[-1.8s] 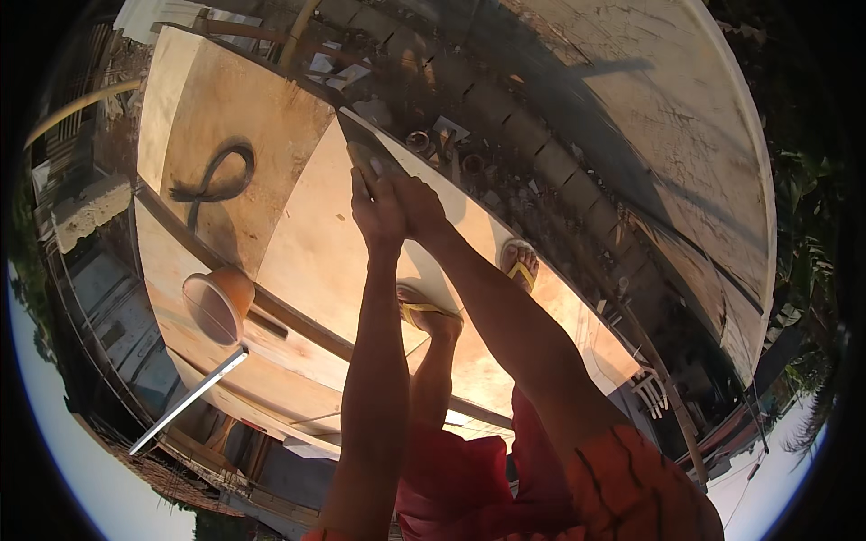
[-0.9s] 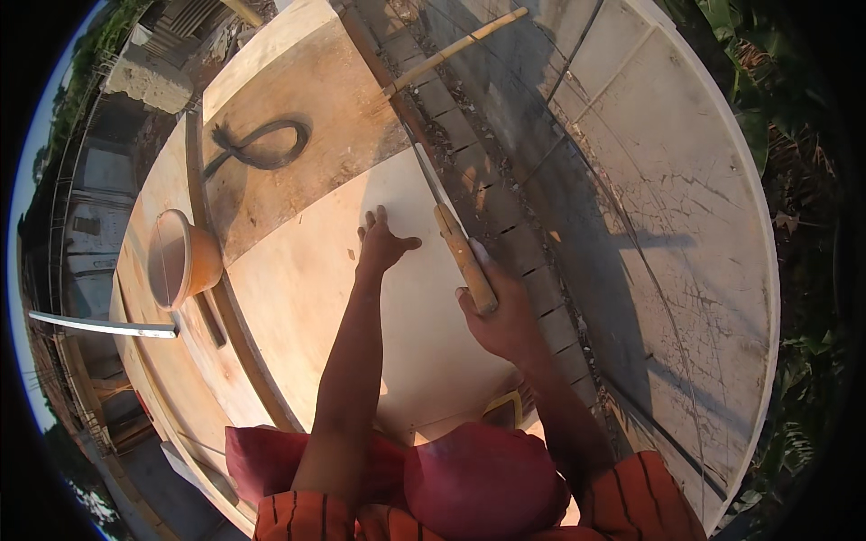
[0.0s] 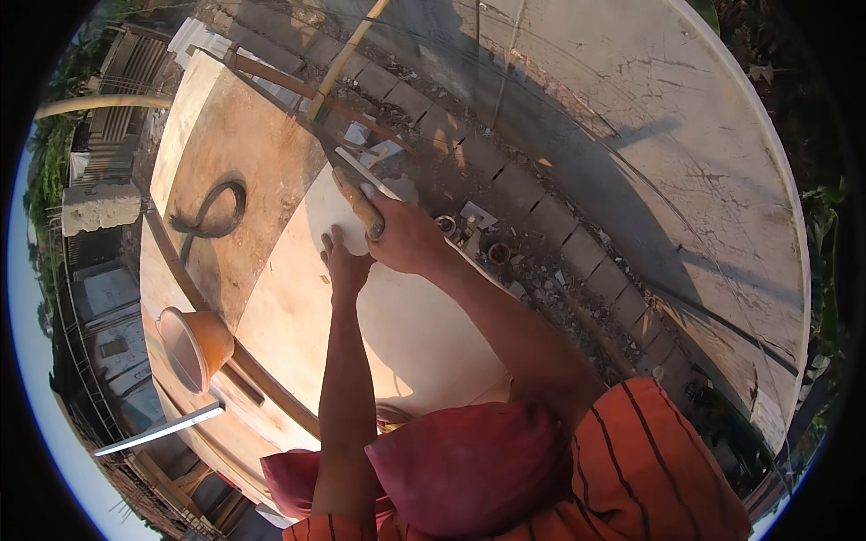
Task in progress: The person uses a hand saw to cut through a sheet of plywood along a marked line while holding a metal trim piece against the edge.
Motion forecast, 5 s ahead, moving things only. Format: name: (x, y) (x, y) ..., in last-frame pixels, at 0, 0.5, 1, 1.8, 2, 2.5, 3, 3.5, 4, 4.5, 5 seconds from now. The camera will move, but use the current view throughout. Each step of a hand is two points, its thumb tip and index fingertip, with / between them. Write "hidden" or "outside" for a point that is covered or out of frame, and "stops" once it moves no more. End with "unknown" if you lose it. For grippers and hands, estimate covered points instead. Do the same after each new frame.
hand saw with wooden handle: (338, 172) (340, 177) (329, 173) (399, 242) (357, 187) (356, 175) (371, 181) (377, 209) (375, 199) (378, 208) (394, 218)
left hand: (378, 260)/(334, 231) (389, 263)/(338, 235) (381, 263)/(339, 233) (469, 331)/(474, 303) (400, 228)/(411, 231) (373, 198)/(388, 211) (362, 202)/(379, 204) (382, 258)/(395, 251) (389, 243)/(403, 239) (402, 252)/(417, 248) (425, 272)/(437, 265)
right hand: (378, 244)/(374, 196) (387, 245)/(384, 199) (375, 233)/(373, 192) (430, 335)/(426, 308) (385, 261)/(385, 250) (369, 246)/(375, 239) (369, 247)/(373, 239) (399, 290)/(400, 276) (394, 282)/(393, 271) (409, 292)/(406, 274) (426, 306)/(424, 291)

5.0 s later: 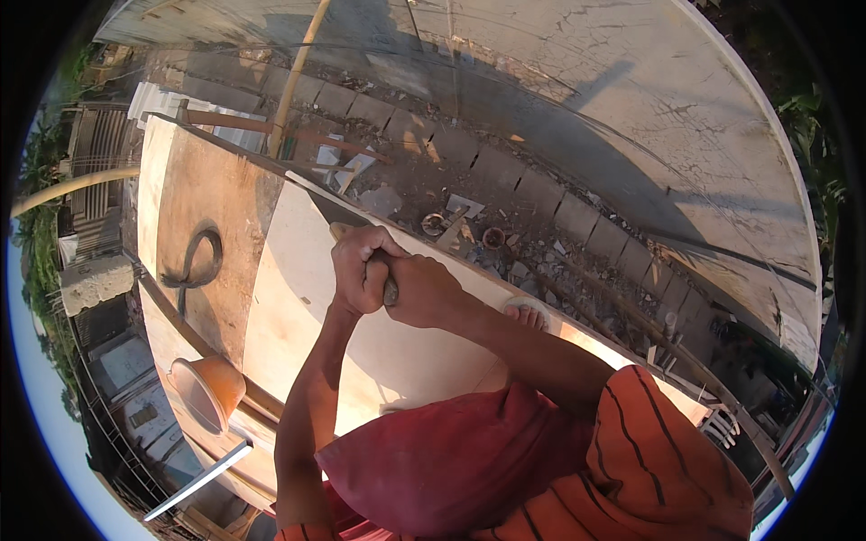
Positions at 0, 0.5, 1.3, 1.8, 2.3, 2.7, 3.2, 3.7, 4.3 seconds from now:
hand saw with wooden handle: (341, 222) (368, 251) (338, 218) (347, 222) (356, 223) (367, 243) (366, 240) (364, 242) (399, 267)
left hand: (379, 267)/(390, 257) (425, 303)/(433, 290) (379, 266)/(389, 258) (386, 271)/(396, 263) (406, 286)/(413, 275) (416, 299)/(428, 287) (415, 287)/(423, 274) (412, 295)/(420, 284) (465, 328)/(473, 316)
right hand: (395, 301)/(391, 286) (431, 332)/(419, 311) (384, 294)/(385, 282) (399, 301)/(397, 284) (410, 304)/(406, 283) (423, 320)/(418, 305) (418, 311)/(414, 292) (416, 316)/(407, 293) (466, 347)/(458, 320)

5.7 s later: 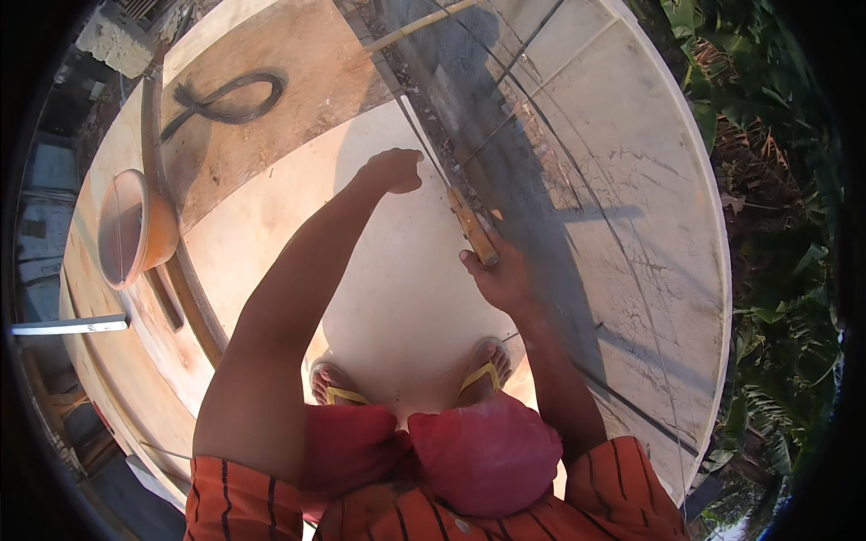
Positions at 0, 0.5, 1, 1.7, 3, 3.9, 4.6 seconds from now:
hand saw with wooden handle: (451, 192) (489, 263) (496, 269) (472, 211) (506, 298) (470, 219) (504, 306)
left hand: (410, 182)/(416, 158) (349, 232)/(369, 175) (338, 221)/(355, 170) (334, 219)/(350, 173) (250, 196)/(255, 159) (233, 185)/(227, 159) (170, 221)/(161, 205)
right hand: (464, 253)/(480, 215) (506, 359)/(519, 301) (511, 364)/(521, 304) (472, 293)/(487, 240) (503, 383)/(519, 323) (463, 307)/(470, 254) (515, 393)/(527, 335)

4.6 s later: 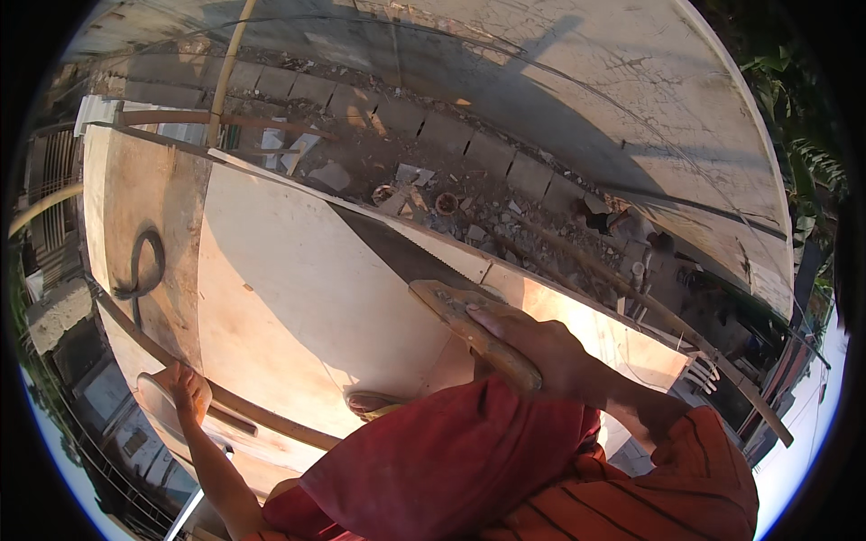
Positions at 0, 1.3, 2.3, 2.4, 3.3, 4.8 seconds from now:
hand saw with wooden handle: (424, 279) (359, 214) (373, 229) (372, 231) (477, 301) (487, 302)
left hand: (186, 370)/(175, 362) (183, 353)/(175, 343) (190, 319)/(178, 296) (195, 304)/(183, 278) (179, 344)/(167, 330) (192, 342)/(181, 326)
right hand: (494, 365)/(469, 297) (429, 300)/(408, 248) (435, 313)/(407, 248) (435, 311)/(407, 247) (539, 372)/(518, 313) (564, 389)/(544, 330)

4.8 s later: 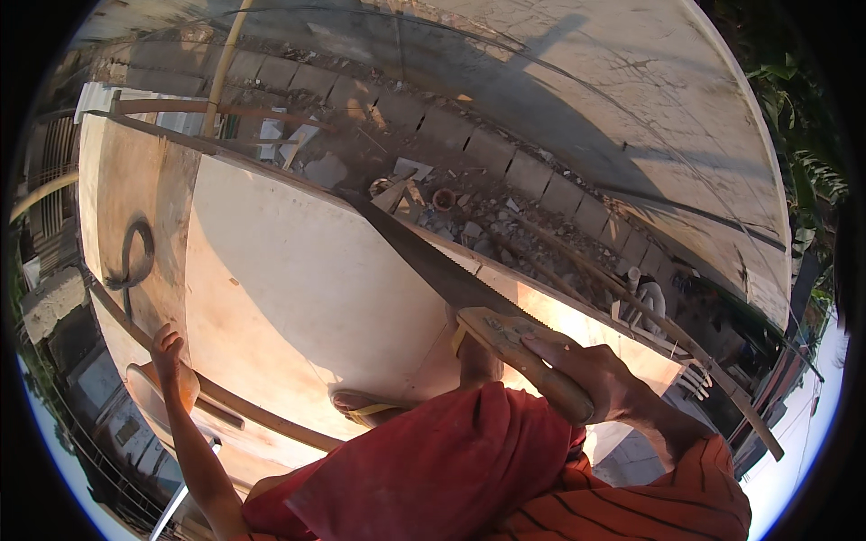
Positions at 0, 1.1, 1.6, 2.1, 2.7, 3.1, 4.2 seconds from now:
hand saw with wooden handle: (470, 306) (448, 291) (462, 293) (425, 255) (440, 261) (433, 246) (438, 248)
left hand: (180, 337)/(170, 320) (172, 375)/(165, 365) (178, 381)/(171, 373) (172, 375)/(163, 365) (172, 375)/(164, 365) (167, 362)/(161, 353) (170, 373)/(162, 362)
right hand: (547, 398)/(528, 337) (514, 373)/(489, 308) (525, 374)/(504, 308) (494, 344)/(473, 282) (508, 349)/(485, 287) (494, 338)/(474, 281) (498, 341)/(477, 286)

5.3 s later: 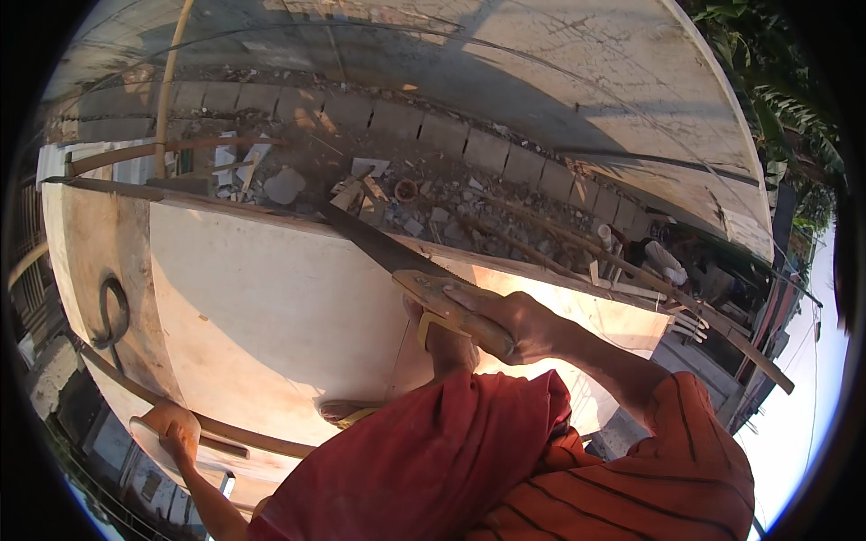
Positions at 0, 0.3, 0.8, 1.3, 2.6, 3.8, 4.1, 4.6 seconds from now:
hand saw with wooden handle: (405, 269) (424, 297) (410, 271) (412, 270) (456, 296) (472, 292) (502, 268) (530, 142)
left hand: (173, 417)/(165, 410) (180, 422)/(171, 416) (178, 421)/(169, 413) (177, 422)/(167, 415) (181, 426)/(173, 421) (179, 431)/(172, 426) (170, 419)/(169, 416) (350, 261)/(353, 234)
right hand: (478, 350)/(444, 288) (498, 371)/(466, 314) (484, 353)/(455, 292) (485, 351)/(460, 294) (530, 367)/(503, 310) (542, 356)/(512, 299) (571, 316)/(557, 271) (593, 228)/(592, 199)

